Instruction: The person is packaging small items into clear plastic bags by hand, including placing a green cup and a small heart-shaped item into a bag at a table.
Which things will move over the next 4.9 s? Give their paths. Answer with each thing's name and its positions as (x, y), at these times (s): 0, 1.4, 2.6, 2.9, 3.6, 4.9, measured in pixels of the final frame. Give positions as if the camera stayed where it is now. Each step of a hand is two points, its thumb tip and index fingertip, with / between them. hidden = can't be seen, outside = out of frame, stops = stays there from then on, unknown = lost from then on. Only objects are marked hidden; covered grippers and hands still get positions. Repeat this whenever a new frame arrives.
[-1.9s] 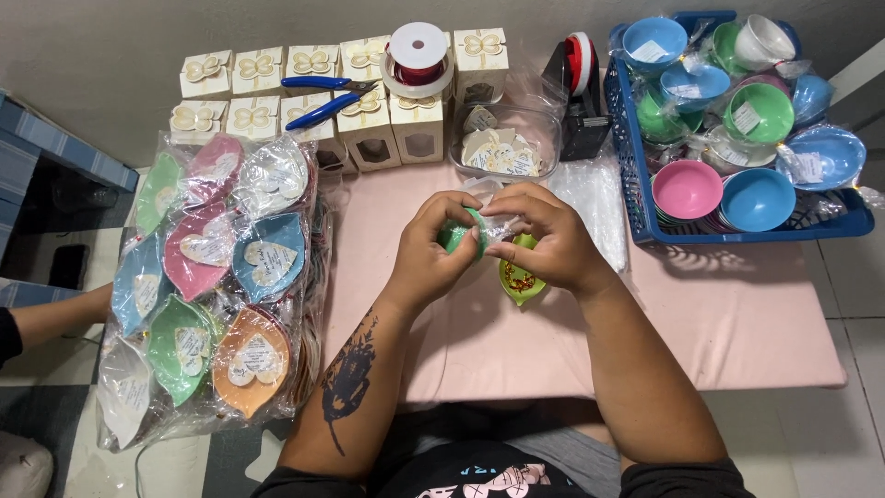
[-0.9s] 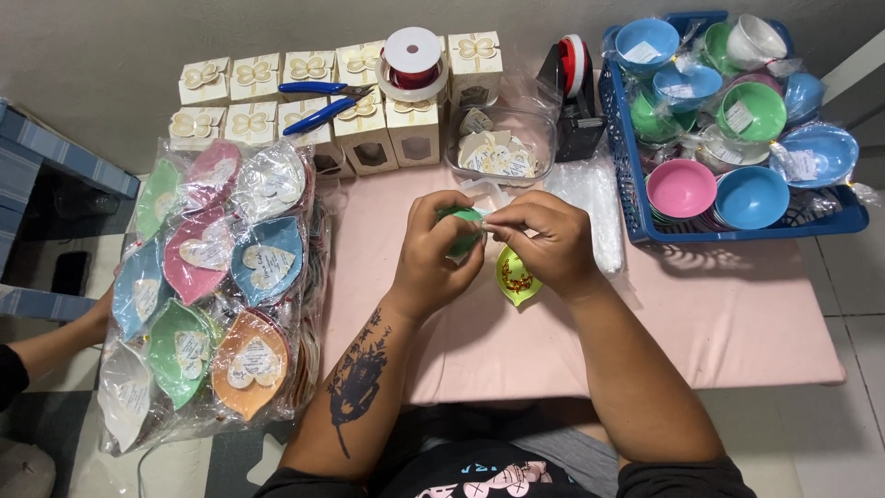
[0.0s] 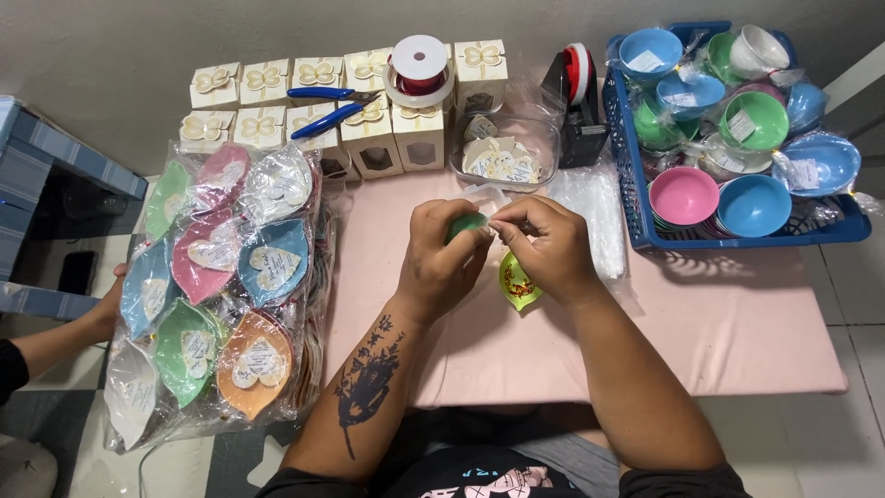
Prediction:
left hand: (487, 231)/(487, 236) (489, 253)/(489, 215) (489, 245)/(480, 209) (429, 222)/(451, 206) (453, 223)/(452, 179) (482, 235)/(464, 189)

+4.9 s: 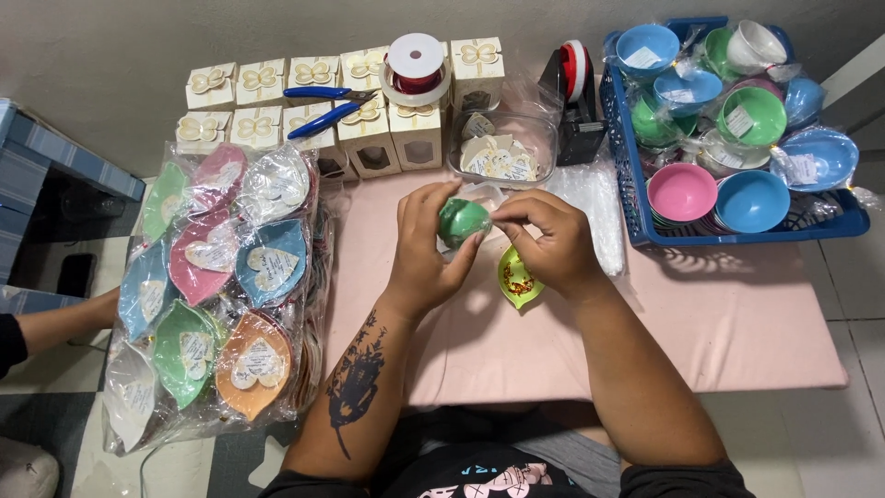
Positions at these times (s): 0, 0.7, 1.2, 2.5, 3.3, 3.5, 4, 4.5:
green cup in clear plastic bag: (463, 223) (465, 248) (480, 266) (485, 259) (467, 258) (469, 256) (467, 258) (474, 262)
left hand: (481, 233)/(461, 187) (499, 257)/(490, 224) (498, 248)/(499, 242) (491, 237)/(490, 229) (470, 223)/(470, 231) (474, 224)/(472, 232) (473, 225)/(471, 232) (479, 229)/(480, 235)
right hand: (498, 217)/(493, 214) (494, 233)/(489, 230) (494, 223)/(487, 220) (497, 217)/(500, 223) (534, 257)/(528, 252) (533, 255)/(526, 252) (529, 256)/(534, 253) (523, 250)/(525, 248)

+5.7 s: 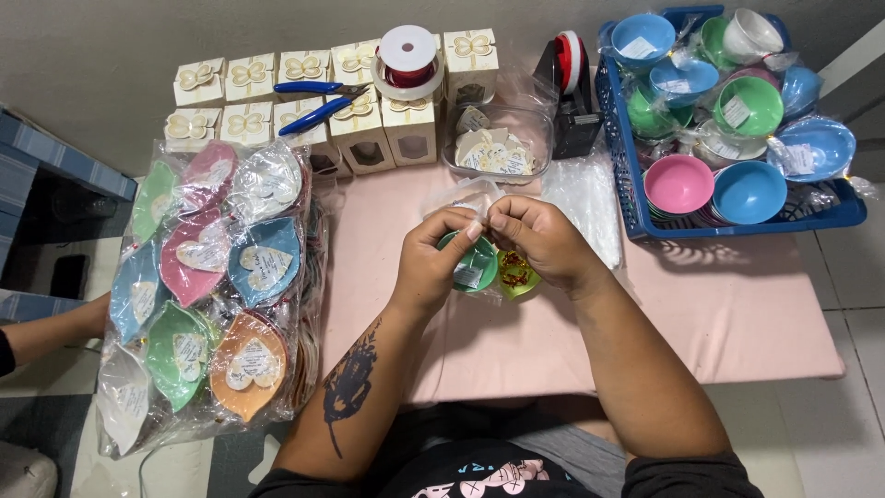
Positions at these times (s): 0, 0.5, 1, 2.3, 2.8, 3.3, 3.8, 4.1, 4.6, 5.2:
right hand: (489, 215)/(486, 229) (490, 225)/(488, 217) (500, 215)/(495, 207) (494, 230)/(490, 220) (487, 240)/(484, 225) (485, 229)/(483, 218) (489, 219)/(492, 211) (492, 220)/(494, 212) (489, 220)/(492, 216) (487, 224)/(488, 216)

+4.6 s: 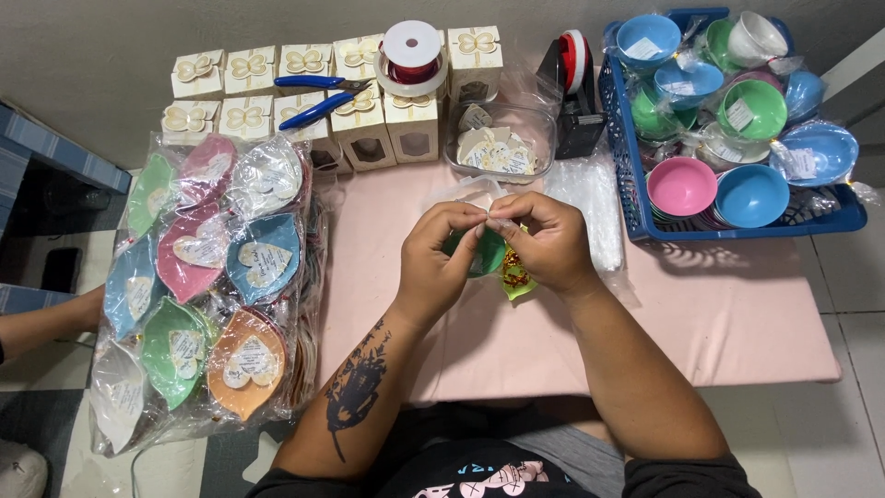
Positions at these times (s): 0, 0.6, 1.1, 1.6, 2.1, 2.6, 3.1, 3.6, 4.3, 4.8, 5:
green cup in clear plastic bag: (480, 249) (474, 256) (476, 258) (481, 269) (477, 262) (476, 263) hidden hidden (475, 246) stops
left hand: (479, 226)/(483, 219) (483, 230)/(482, 225) (481, 235)/(483, 228) (490, 242)/(491, 236) (481, 229)/(479, 226) (482, 232)/(481, 230) (475, 217)/(480, 219) (471, 220)/(477, 221) (469, 219)/(472, 222) (474, 220)/(476, 215) (478, 223)/(479, 218)

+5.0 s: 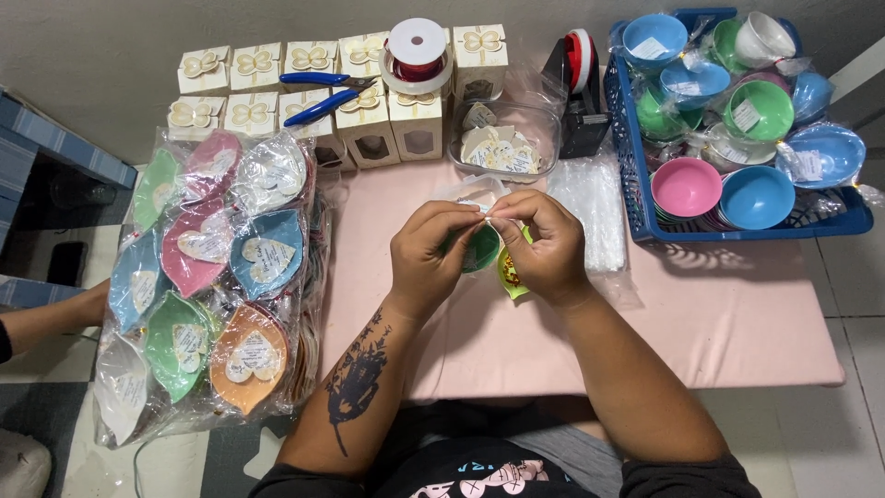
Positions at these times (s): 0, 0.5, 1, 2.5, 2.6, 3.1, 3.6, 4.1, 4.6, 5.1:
green cup in clear plastic bag: (476, 246) (478, 251) (478, 261) (485, 222) (484, 222) (481, 221) (478, 218) (476, 232) (484, 224) (488, 219)
left hand: (481, 221)/(482, 216) (478, 223)/(482, 213) (484, 234)/(482, 219) (490, 236)/(468, 190) (476, 224)/(460, 189) (472, 218)/(459, 190) (475, 223)/(456, 189) (424, 204)/(467, 198) (479, 233)/(480, 199) (495, 245)/(472, 189)
right hand: (491, 215)/(496, 217) (501, 208)/(502, 198) (494, 232)/(493, 222) (525, 195)/(531, 207) (520, 205)/(526, 217) (519, 207)/(522, 209) (521, 203)/(522, 206) (517, 208)/(523, 213) (522, 201)/(516, 197) (527, 191)/(528, 188)

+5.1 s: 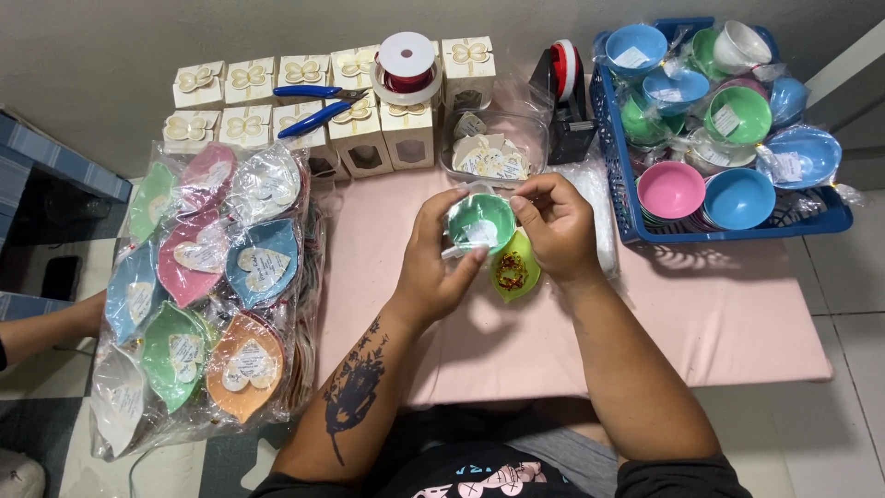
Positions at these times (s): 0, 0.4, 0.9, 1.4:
green cup in clear plastic bag: (480, 224) (484, 197) (485, 190) (578, 175)
left hand: (487, 249)/(464, 195) (425, 220)/(409, 179) (464, 238)/(472, 219) (460, 238)/(464, 228)
right hand: (517, 196)/(518, 193) (527, 187)/(525, 181) (522, 186)/(524, 182) (624, 176)/(629, 172)

